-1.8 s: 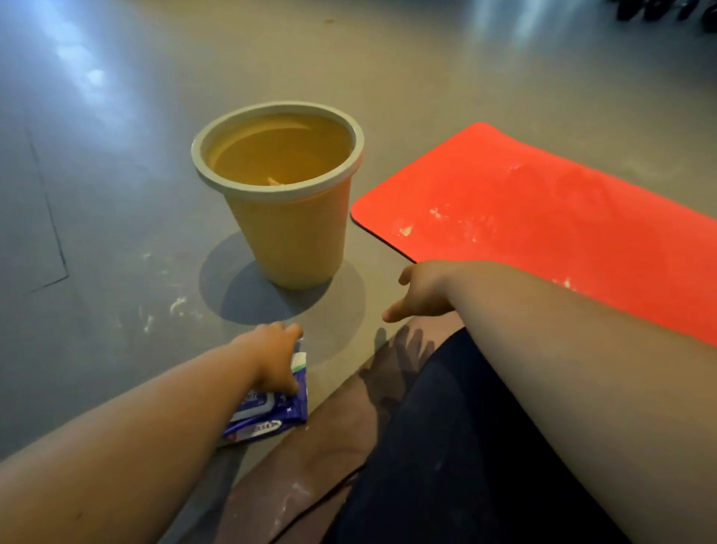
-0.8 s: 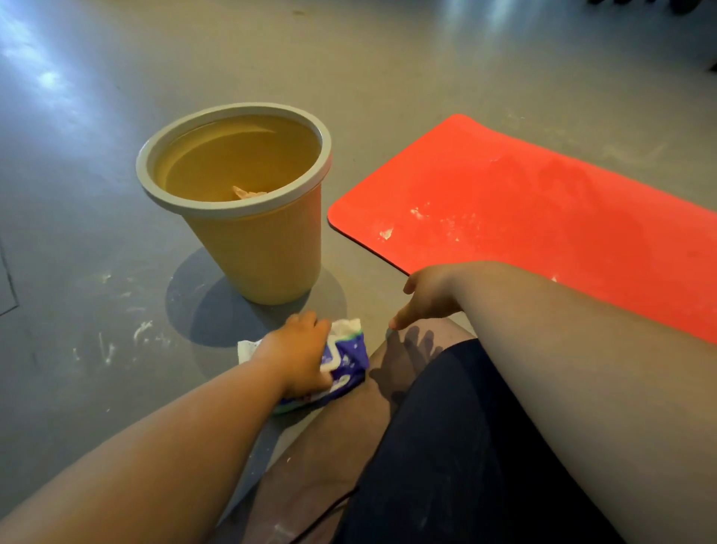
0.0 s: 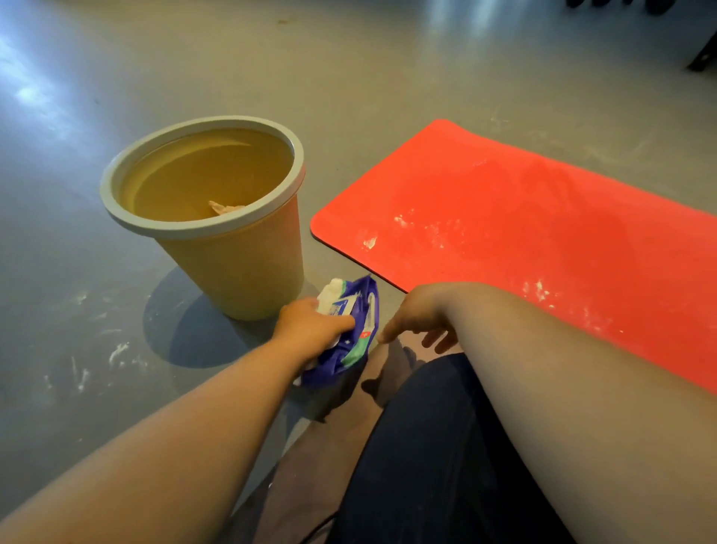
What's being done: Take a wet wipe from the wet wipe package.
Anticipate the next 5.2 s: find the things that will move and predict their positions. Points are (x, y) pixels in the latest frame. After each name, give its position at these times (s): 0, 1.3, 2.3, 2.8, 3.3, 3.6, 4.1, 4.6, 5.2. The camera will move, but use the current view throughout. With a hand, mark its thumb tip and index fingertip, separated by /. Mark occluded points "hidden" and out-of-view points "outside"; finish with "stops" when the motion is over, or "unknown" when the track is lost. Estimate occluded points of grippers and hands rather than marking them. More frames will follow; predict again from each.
blue and white wet wipe package: (341, 331) (381, 239) (410, 251) (402, 253) (384, 251) (383, 248) (407, 259) (409, 254) (428, 261)
white wet wipe: hidden hidden hidden hidden hidden hidden (364, 241) (355, 238) (323, 166)
left hand: (355, 319)/(328, 311) (378, 251)/(337, 233) (387, 248)/(389, 241) (424, 237)/(419, 190) (378, 221)/(369, 244) (368, 242)/(366, 232) (338, 192)/(352, 201) (366, 243)/(338, 212) (323, 140)/(324, 162)
right hand: (375, 337)/(394, 321) (401, 278)/(391, 269) (422, 241)/(409, 237) (429, 198)/(381, 214) (402, 248)/(391, 226) (398, 248)/(392, 226) (425, 264)/(423, 241) (425, 261)/(425, 234) (450, 263)/(446, 241)

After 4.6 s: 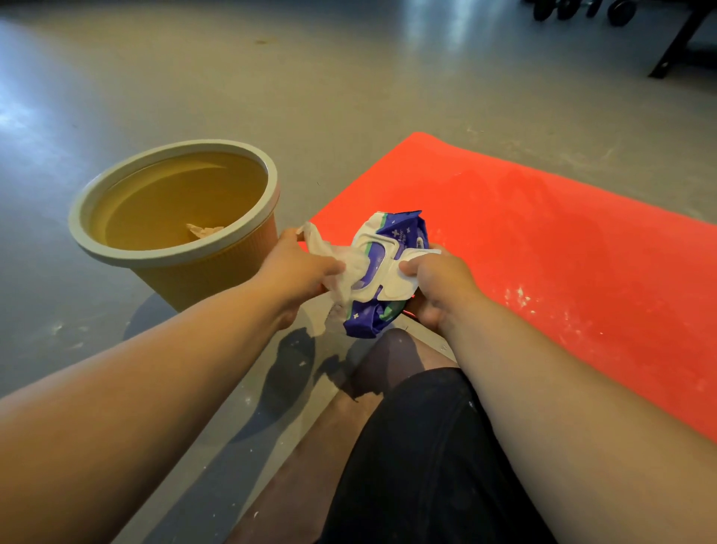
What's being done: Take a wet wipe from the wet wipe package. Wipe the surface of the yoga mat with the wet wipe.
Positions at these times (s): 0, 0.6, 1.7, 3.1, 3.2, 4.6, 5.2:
blue and white wet wipe package: (381, 273) (402, 278) (367, 267) (356, 270) (367, 271) (292, 355) (336, 350)
white wet wipe: (332, 256) (292, 188) hidden hidden (318, 297) hidden (396, 276)
left hand: (342, 261)/(314, 230) (291, 162)/(292, 184) (354, 258)/(338, 217) (345, 266)/(335, 251) (356, 278)/(352, 260) (297, 340)/(282, 322) (400, 270)/(409, 267)
right hand: (403, 275)/(401, 248) (429, 276)/(423, 254) (385, 255)/(375, 252) (381, 250)/(377, 241) (397, 244)/(390, 236) (359, 307)/(379, 286) (407, 279)/(403, 282)

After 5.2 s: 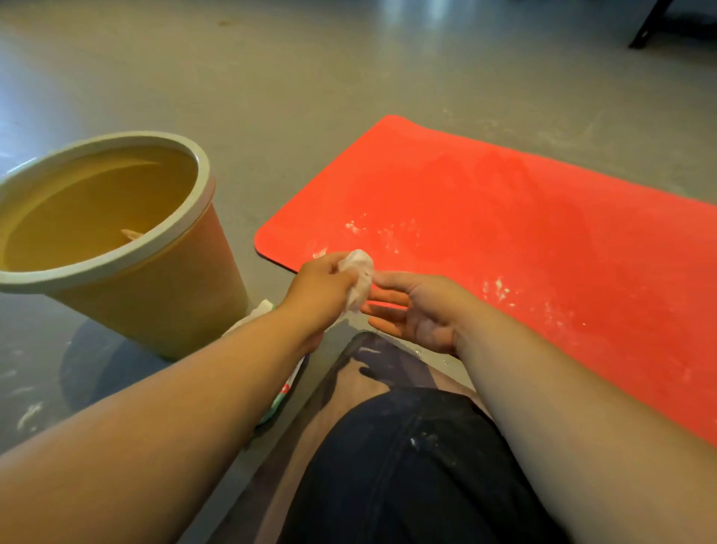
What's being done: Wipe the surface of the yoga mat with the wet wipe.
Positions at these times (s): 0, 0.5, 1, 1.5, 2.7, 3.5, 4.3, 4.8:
white wet wipe: (356, 278) (571, 348) (691, 472) (707, 480) outside hidden hidden hidden
red yoga mat: (549, 252) (549, 252) (549, 252) outside hidden hidden hidden hidden
left hand: (361, 272)/(371, 268) (553, 319)/(539, 289) (580, 429)/(569, 373) (609, 392)/(613, 371) outside unknown
right hand: (368, 282)/(364, 285) (573, 342)/(574, 343) (689, 471)/(681, 470) (710, 436)/(706, 455) outside unknown

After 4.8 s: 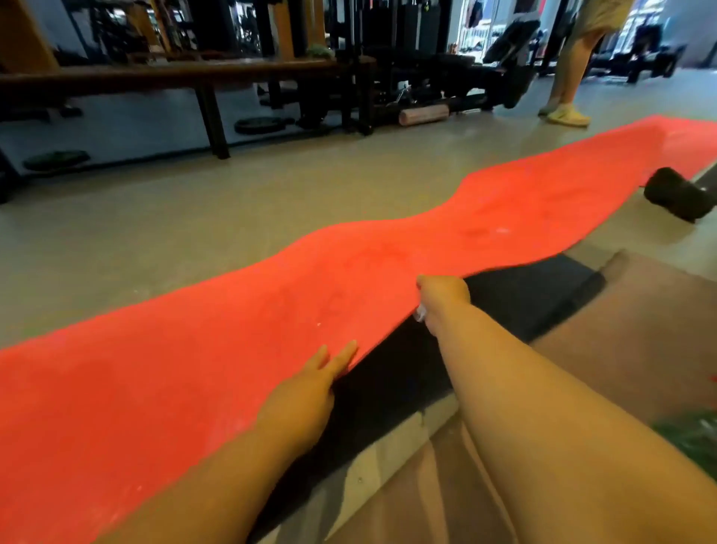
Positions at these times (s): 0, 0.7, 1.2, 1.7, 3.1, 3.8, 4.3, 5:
white wet wipe: (367, 324) (356, 441) outside outside outside outside outside outside
red yoga mat: (336, 297) (297, 353) outside stops
left hand: (325, 387)/(356, 337) (284, 486)/(295, 429) outside outside outside outside outside outside

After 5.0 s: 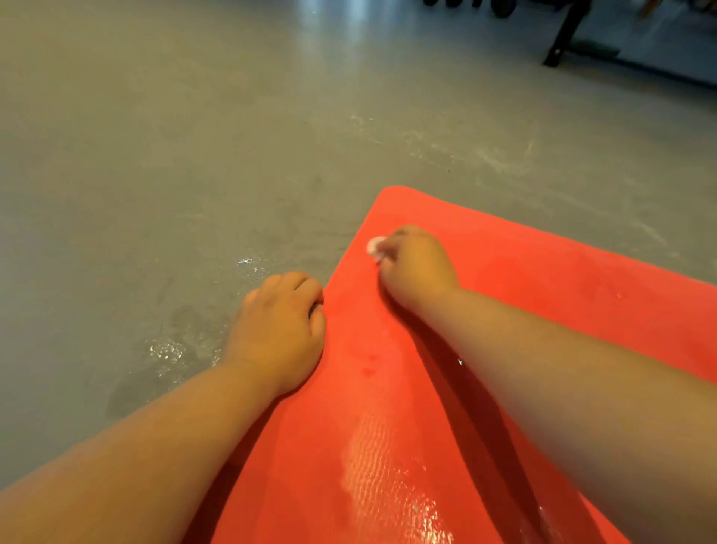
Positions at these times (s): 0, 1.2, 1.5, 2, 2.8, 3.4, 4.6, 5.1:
white wet wipe: (376, 248) (437, 199) (398, 208) (403, 244) (331, 319) (380, 299) (363, 252) (360, 242)
left hand: (320, 305)/(318, 310) (334, 280)/(349, 245) (330, 284)/(348, 259) (295, 317)/(321, 303) (277, 312)/(301, 294) (284, 314)/(308, 299) (281, 305)/(301, 293) (271, 300)/(287, 275)
right hand: (386, 256)/(375, 255) (433, 218)/(439, 208) (408, 217)/(403, 211) (412, 250)/(401, 252) (338, 338)/(330, 343) (378, 296)/(377, 306) (372, 261)/(363, 254) (366, 243)/(362, 245)

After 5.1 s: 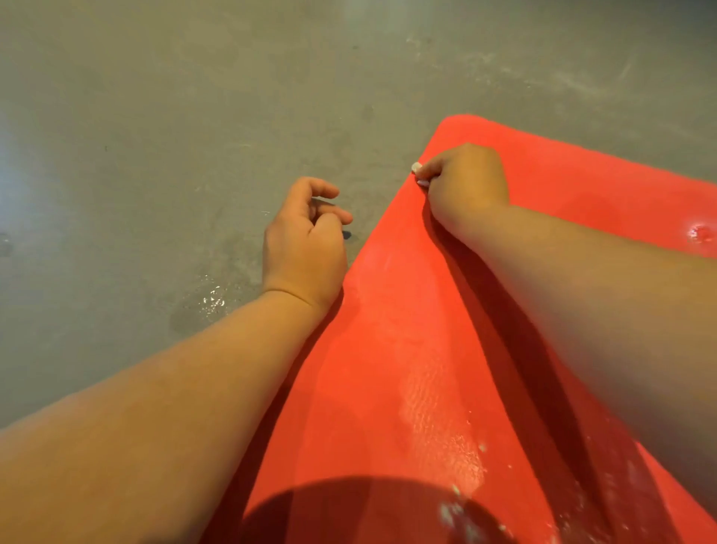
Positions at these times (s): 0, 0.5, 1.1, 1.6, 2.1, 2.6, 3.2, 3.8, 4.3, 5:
white wet wipe: (419, 173) (392, 268) (403, 309) (381, 317) (357, 325) (331, 333) (363, 475) (313, 400) (263, 434) hidden
left hand: (326, 224)/(344, 197) (326, 282)/(360, 263) (400, 302)/(395, 291) (506, 368)/(504, 366) (458, 422)/(443, 408) (329, 335)/(331, 334) (372, 505)/(381, 431) (184, 536)/(214, 415) outside/(212, 412) outside/(212, 411)
right hand: (426, 173)/(421, 177) (410, 275)/(384, 274) (558, 374)/(552, 325) (556, 375)/(550, 330) (557, 372)/(551, 323) (557, 374)/(550, 324) (373, 459)/(365, 418) (313, 396)/(307, 387) (265, 435)/(264, 433) (348, 331)/(345, 333)

